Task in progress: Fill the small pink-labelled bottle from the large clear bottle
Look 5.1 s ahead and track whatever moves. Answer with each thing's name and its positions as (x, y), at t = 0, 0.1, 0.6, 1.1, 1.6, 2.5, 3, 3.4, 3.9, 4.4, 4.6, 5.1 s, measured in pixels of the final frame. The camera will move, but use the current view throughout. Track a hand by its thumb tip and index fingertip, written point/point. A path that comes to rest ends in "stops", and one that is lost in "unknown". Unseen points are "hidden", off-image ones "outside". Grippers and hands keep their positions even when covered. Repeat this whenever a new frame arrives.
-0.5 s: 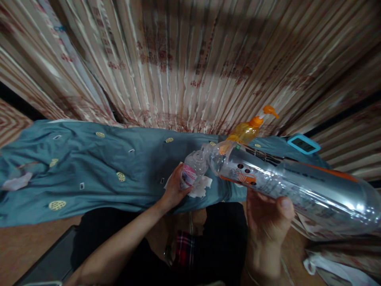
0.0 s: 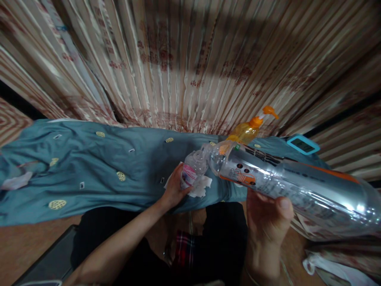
right hand: (277, 192)/(283, 172) (277, 192)/(283, 170) (277, 191)/(283, 168) (278, 191)/(285, 168) (276, 190)/(276, 170) (276, 191)/(283, 163) (275, 189)/(282, 163) (276, 189)/(285, 161) (276, 189)/(282, 162) stops

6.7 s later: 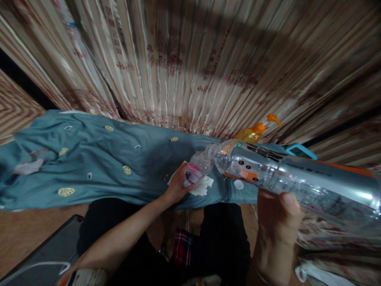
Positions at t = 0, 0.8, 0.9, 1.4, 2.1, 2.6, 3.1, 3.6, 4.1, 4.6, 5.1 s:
large clear bottle with silver label: (301, 184) (302, 184) (302, 184) (302, 183) (302, 182) (302, 181) (302, 179) (302, 178) (302, 178) (299, 177) (298, 176)
white paper tissue: (201, 187) (201, 187) (201, 187) (201, 187) (201, 187) (201, 187) (201, 187) (196, 185) (189, 184) (190, 184) (191, 187)
left hand: (195, 186)/(189, 165) (194, 186)/(190, 165) (194, 186)/(190, 164) (194, 186)/(190, 165) (194, 186)/(190, 165) (194, 186)/(190, 165) (193, 185)/(189, 165) (185, 178)/(185, 168) (178, 165)/(175, 172) (178, 161)/(179, 165) (177, 161)/(180, 159)
right hand: (276, 186)/(287, 161) (277, 185)/(285, 163) (278, 185)/(287, 164) (279, 185)/(292, 160) (279, 184)/(296, 158) (279, 184)/(285, 161) unknown

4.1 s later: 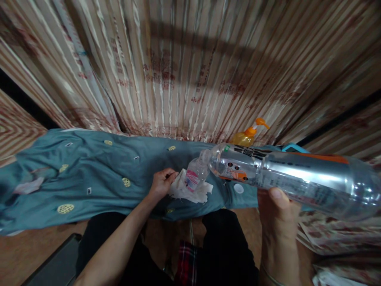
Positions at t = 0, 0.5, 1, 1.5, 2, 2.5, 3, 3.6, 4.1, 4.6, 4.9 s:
left hand: (177, 173)/(175, 180) (176, 169)/(178, 173) (176, 169)/(178, 167) stops

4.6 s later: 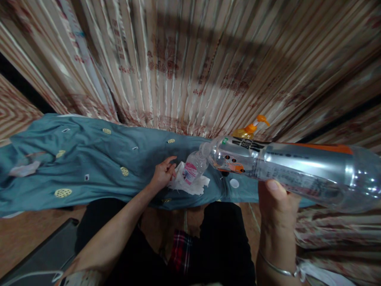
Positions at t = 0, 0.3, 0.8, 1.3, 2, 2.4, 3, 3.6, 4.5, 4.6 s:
left hand: (177, 164)/(178, 158) (176, 164)/(178, 158) (176, 164)/(178, 158) (177, 164)/(178, 158) (182, 170)/(186, 166) stops
right hand: (262, 177)/(273, 165) (261, 176)/(273, 163) (264, 176)/(269, 167) (263, 176)/(269, 167) (263, 175)/(271, 167) (262, 177)/(265, 170) (261, 176)/(268, 166) (259, 176)/(265, 168) (265, 176)/(266, 174) (268, 175)/(267, 174)

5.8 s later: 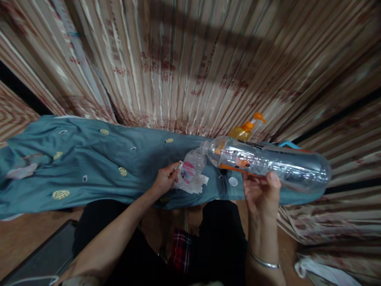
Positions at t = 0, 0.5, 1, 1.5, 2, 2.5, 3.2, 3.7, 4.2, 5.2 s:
large clear bottle with silver label: (265, 161) (240, 167) (205, 192) (137, 170) (142, 154) (145, 145) (148, 147) stops
small black bottle cap: hidden hidden (227, 173) (227, 173) (227, 173) (227, 173) (226, 170) (225, 168) (213, 149) (199, 150)
left hand: (179, 170)/(182, 165) (178, 166)/(177, 158) (207, 217)/(184, 181) (157, 184)/(134, 166) unknown
right hand: (268, 169)/(260, 169) (264, 174)/(246, 167) unknown

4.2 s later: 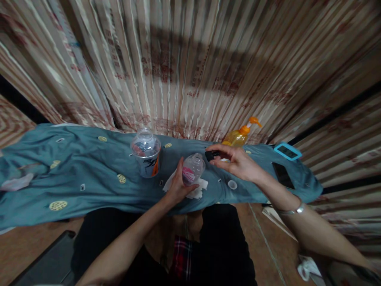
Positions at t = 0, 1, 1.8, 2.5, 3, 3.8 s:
small black bottle cap: (211, 155) (198, 156) stops
right hand: (209, 162)/(205, 151) (195, 162)/(197, 154) (197, 161)/(197, 155) (194, 160)/(203, 156) (197, 160)/(200, 156) (201, 183)/(202, 175)

